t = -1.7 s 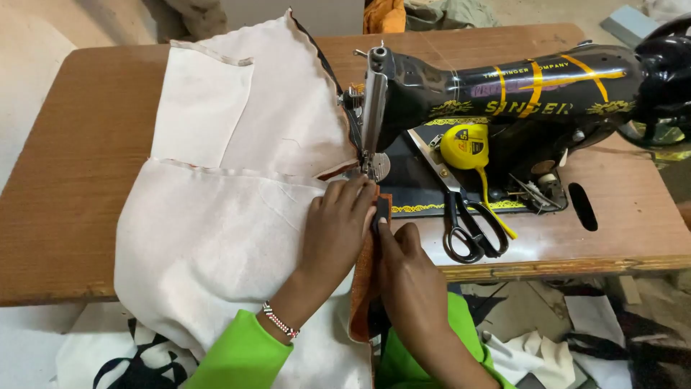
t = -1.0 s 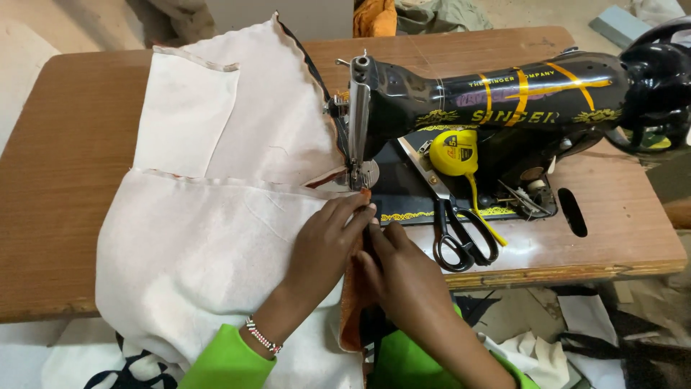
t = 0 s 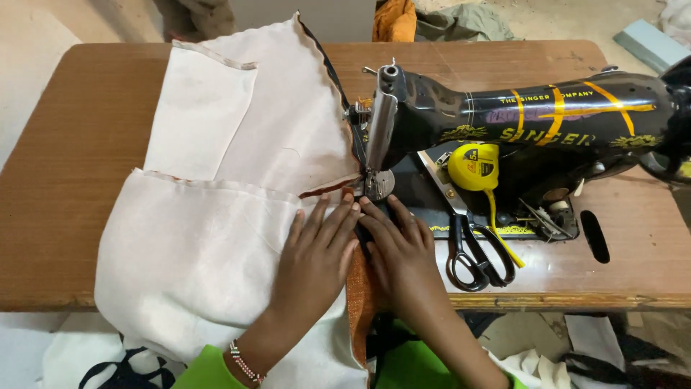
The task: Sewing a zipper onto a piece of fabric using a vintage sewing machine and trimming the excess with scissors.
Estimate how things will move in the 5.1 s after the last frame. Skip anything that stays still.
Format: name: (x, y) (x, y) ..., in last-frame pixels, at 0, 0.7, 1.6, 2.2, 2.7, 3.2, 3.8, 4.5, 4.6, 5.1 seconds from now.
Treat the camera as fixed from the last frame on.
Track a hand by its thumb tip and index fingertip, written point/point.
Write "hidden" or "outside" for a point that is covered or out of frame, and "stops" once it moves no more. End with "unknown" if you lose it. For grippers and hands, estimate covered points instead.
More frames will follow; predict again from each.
white-lined orange fabric piece: (232, 211) (235, 205) (235, 205) (233, 202) (235, 196) (233, 193) (231, 196) (232, 187) stops
long black zipper: (364, 232) (370, 222) (371, 219) (370, 219) (376, 228) (371, 221) (372, 229) (370, 223) (371, 228) (371, 215)
left hand: (356, 243)/(360, 209) (363, 226)/(368, 194) (366, 214)/(367, 185) (356, 219)/(366, 205) (356, 208)/(365, 200) (351, 216)/(363, 206) (353, 214)/(363, 206) (352, 216)/(356, 213) (353, 216)/(357, 212) (357, 208)/(363, 200)
right hand: (367, 242)/(358, 219) (372, 225)/(368, 208) (375, 225)/(371, 203) (394, 255)/(398, 231) (595, 183)/(572, 203) (646, 162)/(616, 182) (580, 194)/(566, 203) (626, 168)/(605, 201) (595, 189)/(585, 211) (377, 245)/(387, 221)

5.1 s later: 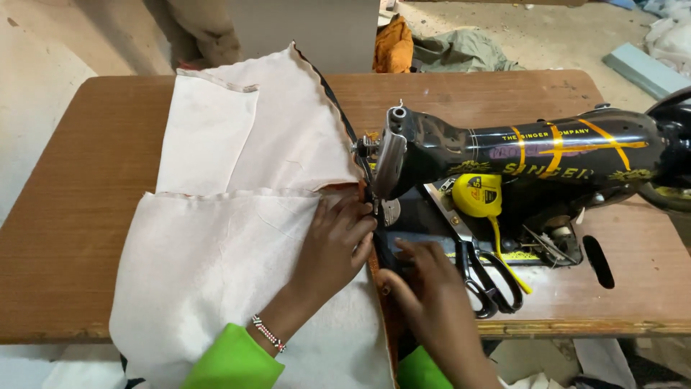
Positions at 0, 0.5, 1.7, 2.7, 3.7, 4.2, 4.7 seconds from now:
left hand: (368, 236)/(374, 229) (365, 220)/(367, 213) (382, 276)/(396, 275) (376, 276)/(372, 265) (374, 294)/(386, 259) (374, 273)/(384, 242) (369, 251)/(381, 227)
right hand: (389, 273)/(397, 250) (385, 264)/(387, 254) (412, 271)/(395, 257) (387, 300)/(390, 283) (390, 355)/(390, 318) (392, 326)/(392, 286) (384, 298)/(382, 265)

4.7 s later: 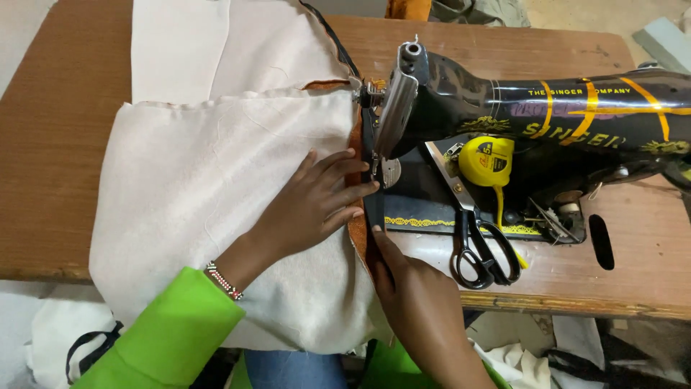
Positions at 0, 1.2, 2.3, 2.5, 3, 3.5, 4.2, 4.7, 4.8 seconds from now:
white-lined orange fabric piece: (227, 157) (229, 156) (226, 151) (226, 149) (230, 153) (232, 153) (230, 144) (227, 128) (227, 126)
long black zipper: (374, 194) (369, 161) (369, 154) (368, 152) (370, 150) (370, 146) (371, 145) (370, 133) (369, 131)
left hand: (362, 213)/(377, 188) (361, 217)/(377, 191) (368, 212)/(376, 199) (370, 237)/(393, 228) (380, 257)/(389, 253) (363, 261)/(407, 238) (372, 281)/(385, 236) (352, 246)/(377, 229) (348, 241)/(377, 231)
right hand: (373, 262)/(375, 228) (376, 247)/(378, 219) (407, 242)/(397, 223) (422, 240)/(409, 226) (442, 252)/(431, 234) (406, 291)/(394, 254) (386, 285)/(384, 250) (380, 271)/(381, 235) (378, 269)/(379, 232)

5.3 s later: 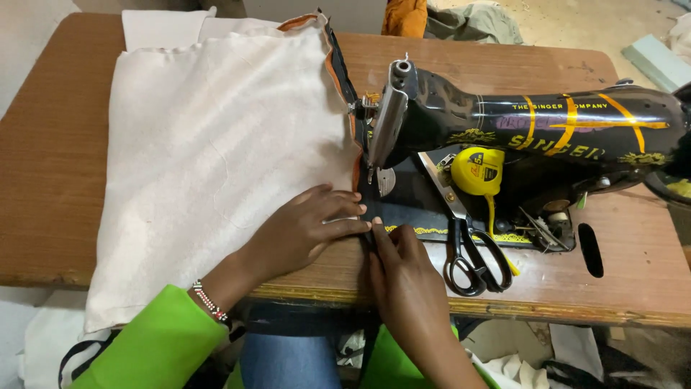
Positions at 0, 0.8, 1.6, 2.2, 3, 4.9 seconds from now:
white-lined orange fabric piece: (221, 130) (216, 119) (221, 117) (223, 116) (228, 111) (179, 147)
long black zipper: (361, 135) (360, 142) (362, 140) (361, 142) (366, 135) (302, 138)
black-handled tailor scissors: (458, 217) (458, 217) (458, 217) (458, 217) (458, 217) (361, 309)
left hand: (335, 226)/(371, 224) (331, 193)/(362, 192) (346, 178)/(364, 177) (338, 186)/(364, 187) (334, 190)/(364, 193) (295, 233)/(302, 220)
right hand: (372, 257)/(375, 220) (575, 203)/(573, 208) (654, 173)/(615, 204) (589, 202)/(574, 218) (615, 195)/(582, 215) (371, 352)/(378, 368)

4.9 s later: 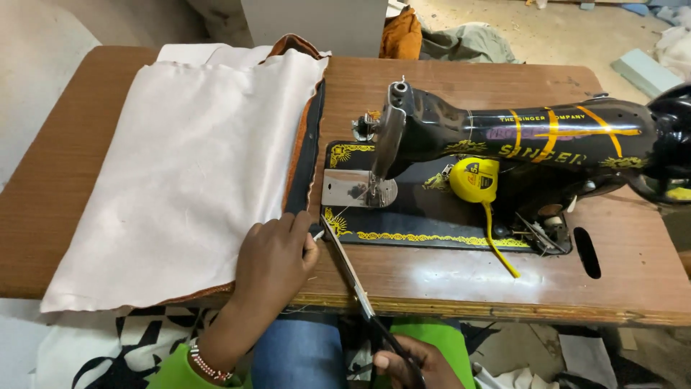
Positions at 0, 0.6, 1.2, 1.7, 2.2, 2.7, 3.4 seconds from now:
white-lined orange fabric piece: (194, 162) (170, 217) (155, 222) stops
long black zipper: (307, 151) (280, 211) (268, 217) (276, 228) stops
black zipper tape length: hidden hidden hidden outside outside (361, 365) (353, 380)
black-handled tailor scissors: (367, 310) (346, 360) outside outside (479, 340) (429, 346) (422, 366)
left hand: (303, 238)/(309, 226) outside/(239, 381) outside outside (343, 384)/outside outside outside

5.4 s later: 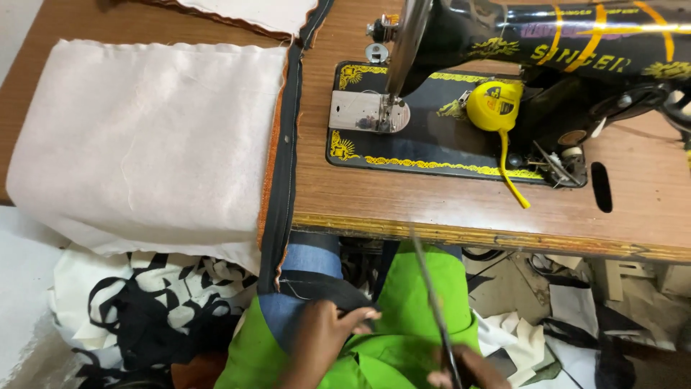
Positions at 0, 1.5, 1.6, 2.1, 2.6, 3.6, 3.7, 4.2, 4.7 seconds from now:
black zipper tape length: (345, 294) (377, 264) (375, 258) (365, 257) (367, 262) (362, 261) (362, 260) stops
black-handled tailor scissors: (445, 340) (451, 152) stops
silver zipper slider: hidden hidden hidden (416, 305) (409, 318) stops
left hand: (371, 314)/(356, 326) (397, 298)/(371, 299) (398, 291)/(373, 292) (394, 298)/(399, 273) (399, 311)/(407, 269) (402, 312)/(398, 270) (402, 312)/(399, 272) (407, 312)/(410, 275) (402, 309)/(401, 287)
right hand: (454, 363)/(441, 342) (463, 207)/(465, 206) (449, 237)/(449, 233) (416, 315)/(430, 306) (412, 328)/(435, 324) (415, 328)/(435, 331) (413, 329)/(432, 330) (415, 331)/(435, 327) (408, 332)/(430, 323)

